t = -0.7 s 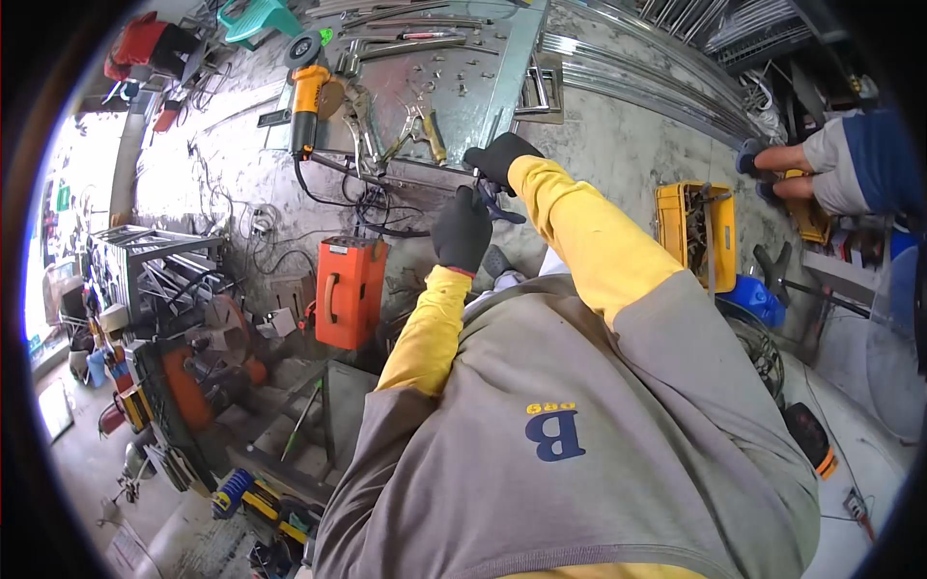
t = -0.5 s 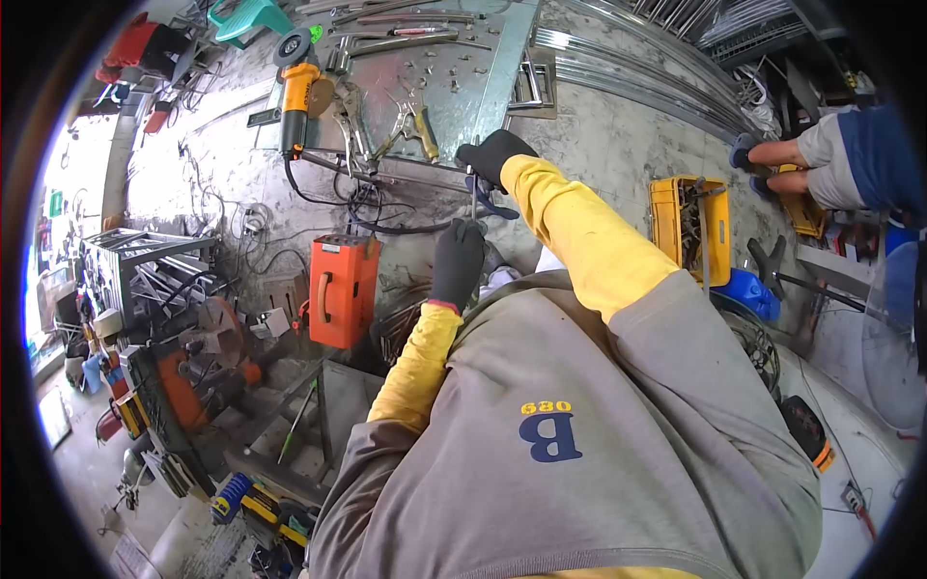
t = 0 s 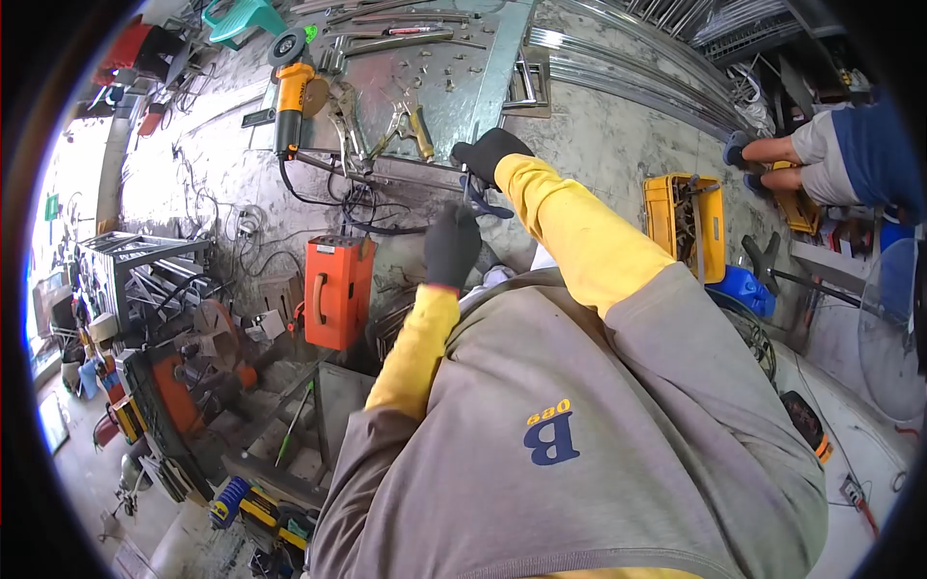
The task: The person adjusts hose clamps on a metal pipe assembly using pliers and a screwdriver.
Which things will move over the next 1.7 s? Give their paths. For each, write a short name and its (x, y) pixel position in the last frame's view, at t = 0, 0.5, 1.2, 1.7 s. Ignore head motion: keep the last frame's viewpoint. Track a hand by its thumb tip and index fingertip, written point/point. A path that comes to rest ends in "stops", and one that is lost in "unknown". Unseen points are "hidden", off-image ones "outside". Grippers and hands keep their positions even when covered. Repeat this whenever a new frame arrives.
left hand: (469, 214)/(463, 217) (464, 195)/(474, 198) (469, 223)/(470, 222) (470, 219)/(474, 224)

